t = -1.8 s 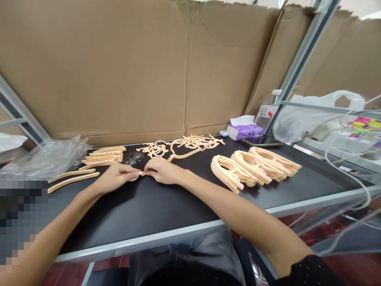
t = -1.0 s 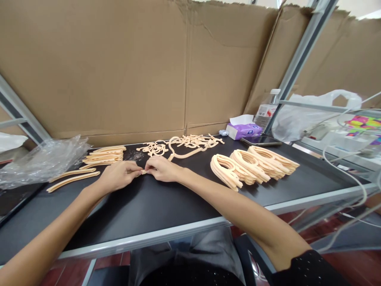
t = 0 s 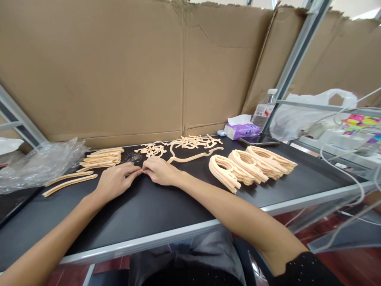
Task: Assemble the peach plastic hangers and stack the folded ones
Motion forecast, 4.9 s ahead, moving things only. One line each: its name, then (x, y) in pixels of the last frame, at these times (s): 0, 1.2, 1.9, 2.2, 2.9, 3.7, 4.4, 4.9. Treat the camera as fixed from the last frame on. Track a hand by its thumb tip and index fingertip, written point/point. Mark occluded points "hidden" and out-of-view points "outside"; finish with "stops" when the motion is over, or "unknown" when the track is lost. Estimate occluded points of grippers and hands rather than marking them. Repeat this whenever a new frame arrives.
peach folding plastic hanger: (173, 159) (152, 138) (163, 129) (159, 134) (150, 147) (150, 145) (147, 152) (144, 177)
left hand: (140, 171)/(141, 172) (126, 159)/(128, 160) (133, 165)/(132, 168) (130, 160)/(124, 152) (138, 165)/(132, 163) (136, 166)/(129, 166) (128, 161)/(123, 154) (128, 168)/(133, 161)
right hand: (144, 171)/(144, 175) (177, 134)/(179, 131) (183, 132)/(187, 134) (179, 134)/(183, 134) (171, 138)/(175, 137) (171, 137)/(175, 137) (169, 141)/(169, 140) (157, 156)/(155, 156)

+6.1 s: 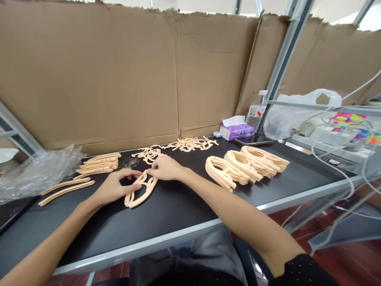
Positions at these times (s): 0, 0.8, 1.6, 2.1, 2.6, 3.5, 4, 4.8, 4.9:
peach folding plastic hanger: (141, 191) (137, 184) (139, 176) (135, 159) (129, 158) (127, 160) (127, 162) (141, 168) (155, 163)
left hand: (143, 184)/(143, 176) (139, 178)/(139, 173) (136, 171)/(136, 165) (117, 159)/(107, 153) (134, 168)/(132, 169) (133, 167)/(132, 167) (132, 168)/(132, 164) (122, 158)/(134, 168) (118, 156)/(135, 170)
right hand: (148, 171)/(157, 177) (146, 191)/(141, 174) (145, 186)/(139, 164) (143, 170)/(140, 156) (137, 170)/(140, 155) (136, 172)/(138, 159) (136, 172)/(138, 160) (148, 179)/(147, 157) (162, 175)/(163, 155)

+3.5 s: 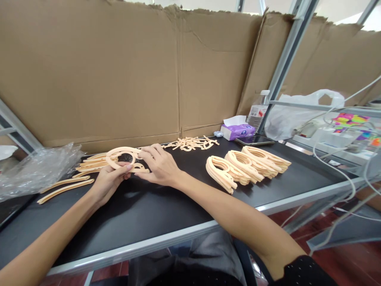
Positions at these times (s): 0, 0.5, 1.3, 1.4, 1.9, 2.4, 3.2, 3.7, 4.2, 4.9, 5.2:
peach folding plastic hanger: (127, 159) (127, 160) (141, 167) (155, 162) (233, 165) (229, 167) (221, 170) stops
left hand: (133, 166)/(132, 166) (132, 167)/(132, 163) (122, 157)/(134, 167) (118, 155)/(135, 168) (128, 158)/(139, 173) (131, 160)/(140, 174) (112, 158)/(118, 160) (104, 175)/(106, 169) (103, 175)/(107, 168) (120, 167)/(122, 165) (119, 162)/(120, 158)
right hand: (136, 171)/(138, 158) (136, 171)/(138, 159) (148, 178)/(148, 156) (163, 175)/(164, 154) (233, 173)/(244, 160) (228, 173)/(239, 164) (155, 187)/(163, 186) (150, 169)/(154, 168) (160, 165)/(158, 167) (157, 163)/(156, 164) (154, 158)/(154, 160)

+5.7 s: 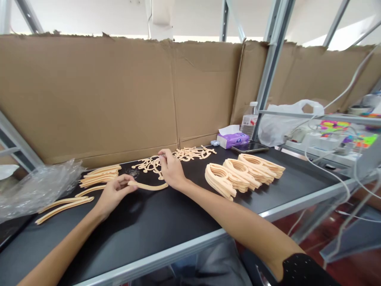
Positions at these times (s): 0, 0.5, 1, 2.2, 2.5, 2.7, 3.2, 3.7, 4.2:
peach plastic hanger hook: (161, 167) (146, 174) (145, 176) (129, 169) (126, 167) (125, 167) (124, 167) (125, 169) (127, 168)
curved peach plastic hanger arm: (150, 188) (148, 191) (149, 195) (141, 200) (139, 202) (137, 189) (142, 184) (143, 180) (151, 175)
left hand: (138, 186)/(135, 183) (145, 193)/(143, 193) (142, 186)/(139, 178) (141, 181)/(137, 185) stops
right hand: (161, 157)/(157, 155) (153, 164)/(148, 162) (154, 166)/(148, 166) (153, 175)/(145, 175) (145, 189)/(144, 187) (147, 186)/(151, 186) (145, 170)/(150, 180) (127, 191)/(136, 191) (147, 180)/(146, 177)

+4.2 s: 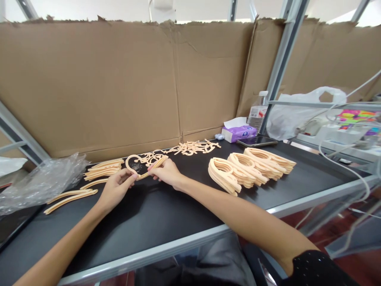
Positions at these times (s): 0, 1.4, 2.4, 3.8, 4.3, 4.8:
peach plastic hanger hook: (129, 162) (135, 186) (134, 189) (131, 186) (129, 180) (134, 184)
left hand: (141, 175)/(137, 177) (139, 185)/(141, 186) (138, 186)/(139, 190) (137, 182)/(140, 180) (132, 179)/(133, 180) (137, 182)/(140, 180)
right hand: (148, 174)/(148, 171) (152, 174)/(147, 173) (148, 177)/(144, 180) (151, 175)/(147, 176) (151, 173)/(147, 175) (153, 170)/(149, 172)

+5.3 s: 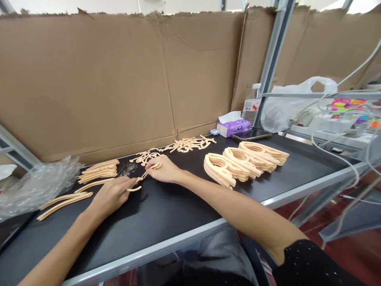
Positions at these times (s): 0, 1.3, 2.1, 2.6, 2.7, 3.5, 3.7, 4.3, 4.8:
peach plastic hanger hook: (132, 189) (129, 188) (127, 185) (126, 182) (126, 182) (125, 154) (126, 157) (118, 167) (135, 159)
left hand: (127, 186)/(138, 183) (130, 184)/(134, 183) (129, 182)/(134, 182) (133, 180)/(134, 179) (134, 179)/(134, 178) (136, 180)/(135, 164) (137, 181)/(136, 165) (137, 180)/(138, 167) (135, 180)/(138, 171)
right hand: (150, 171)/(145, 174) (148, 172)/(143, 175) (148, 174)/(143, 178) (148, 168)/(147, 169) (149, 165)/(148, 165) (146, 166)/(146, 168) (147, 164)/(148, 166) stops

